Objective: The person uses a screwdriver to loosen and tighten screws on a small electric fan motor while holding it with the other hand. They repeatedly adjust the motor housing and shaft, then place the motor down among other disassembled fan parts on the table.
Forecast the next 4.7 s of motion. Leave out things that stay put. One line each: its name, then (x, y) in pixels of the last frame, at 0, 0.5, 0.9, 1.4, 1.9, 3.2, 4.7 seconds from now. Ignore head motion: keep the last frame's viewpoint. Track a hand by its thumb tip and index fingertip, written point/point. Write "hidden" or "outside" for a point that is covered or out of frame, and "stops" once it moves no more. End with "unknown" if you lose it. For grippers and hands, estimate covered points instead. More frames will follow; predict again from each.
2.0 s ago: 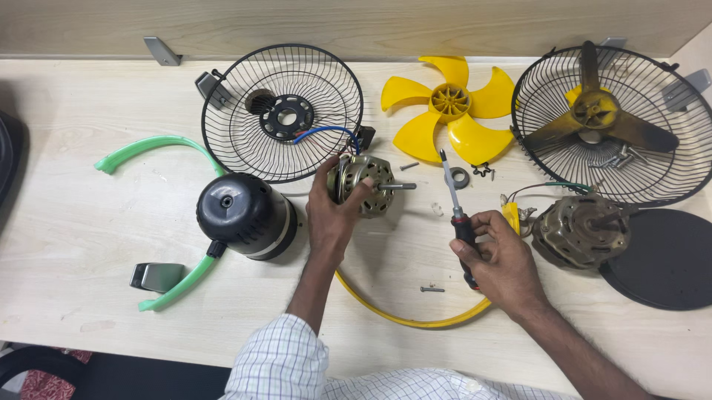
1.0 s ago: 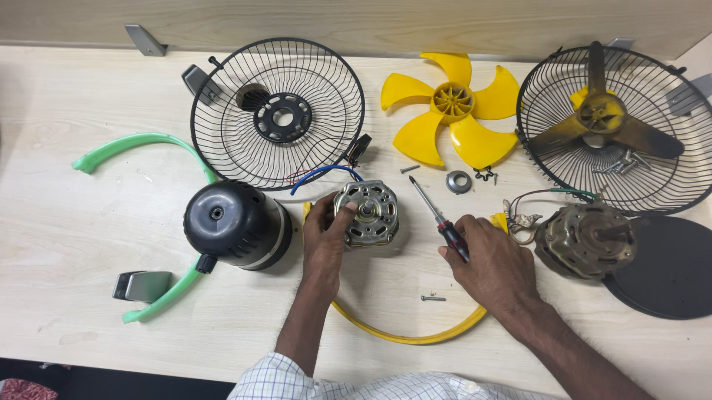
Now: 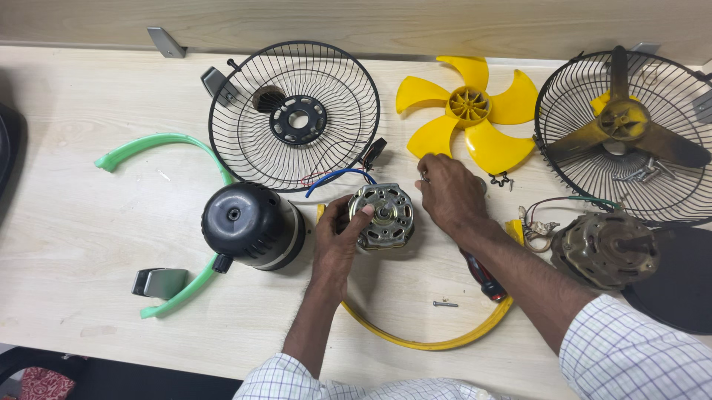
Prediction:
shiny metal fan motor with blue and red wires: (380, 216) (382, 217) (388, 220) (387, 201) (409, 202) (405, 201) (416, 205)
long silver bolt: (424, 179) (418, 175) (413, 171) (402, 197) hidden hidden hidden
left hand: (371, 208)/(359, 199) (373, 210)/(359, 200) (384, 215)/(361, 196) (414, 208)/(373, 178) (439, 219)/(392, 190) (435, 213)/(387, 177) (463, 228)/(397, 181)
right hand: (419, 184)/(424, 176) (422, 186)/(432, 183) (419, 188)/(426, 179) (414, 204)/(422, 193) (428, 186)/(439, 177) (414, 196)/(423, 185) (538, 170)/(547, 154)

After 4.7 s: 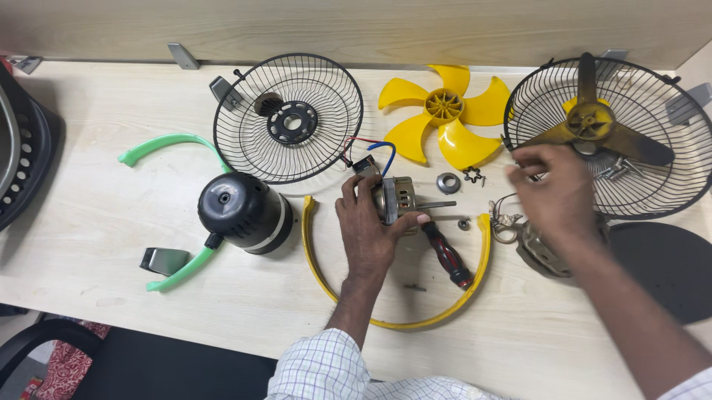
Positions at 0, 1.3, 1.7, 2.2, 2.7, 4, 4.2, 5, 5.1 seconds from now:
shiny metal fan motor with blue and red wires: (393, 200) (399, 209) (360, 227) (366, 234) (391, 224) (394, 199) (395, 199) (407, 208) (407, 208)
old rusty fan motor: (547, 249) (547, 249) (547, 249) (547, 249) (552, 238) (586, 263) (561, 252) (537, 262) (537, 262)
left hand: (433, 222)/(377, 179) (425, 219)/(385, 181) (385, 231)/(344, 207) (393, 241)/(351, 212) (419, 233)/(379, 199) (422, 206)/(374, 175) (402, 199)/(366, 176) (365, 196)/(350, 187) (357, 187)/(349, 182)
right hand: (509, 172)/(517, 157) (464, 241)/(475, 217) (429, 260)/(445, 237) (430, 272)/(443, 247) (509, 251)/(541, 212) (548, 265)/(614, 248) (516, 267)/(590, 247) (512, 184)/(519, 168) (486, 164)/(490, 150)

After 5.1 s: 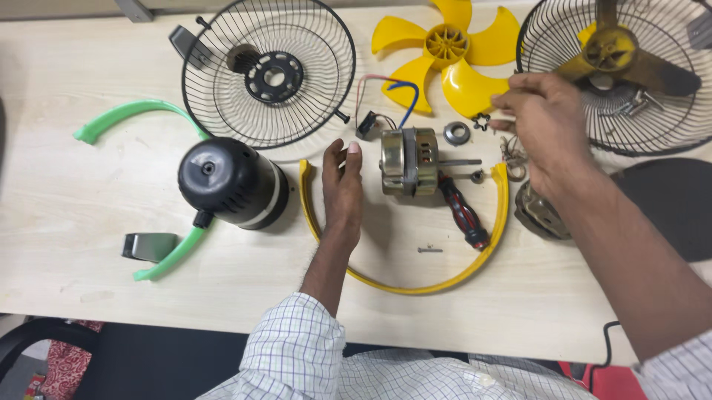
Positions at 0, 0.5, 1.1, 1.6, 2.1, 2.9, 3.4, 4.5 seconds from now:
yellow five-blade fan propeller: (446, 43) (443, 33) outside (486, 0) (435, 38) stops
black wire fan grille with perforated hub: (270, 73) (269, 60) (254, 33) (260, 33) (274, 57) stops
dirty three-blade fan propeller: (610, 50) (610, 50) (610, 50) (610, 50) (610, 50) (631, 40) outside (643, 19)
left hand: (354, 143)/(343, 138) (308, 108)/(309, 108) (266, 43)/(280, 43) (283, 59)/(296, 55) (327, 107)/(307, 107) (428, 149)/(372, 131) (439, 164)/(376, 133) (433, 175)/(387, 131)
right hand: (502, 100)/(505, 84) (481, 91)/(481, 94) outside (588, 3)/outside (491, 81)/(527, 55) (644, 90)/(673, 72) (657, 59)/(664, 55) (608, 104)/(634, 83)

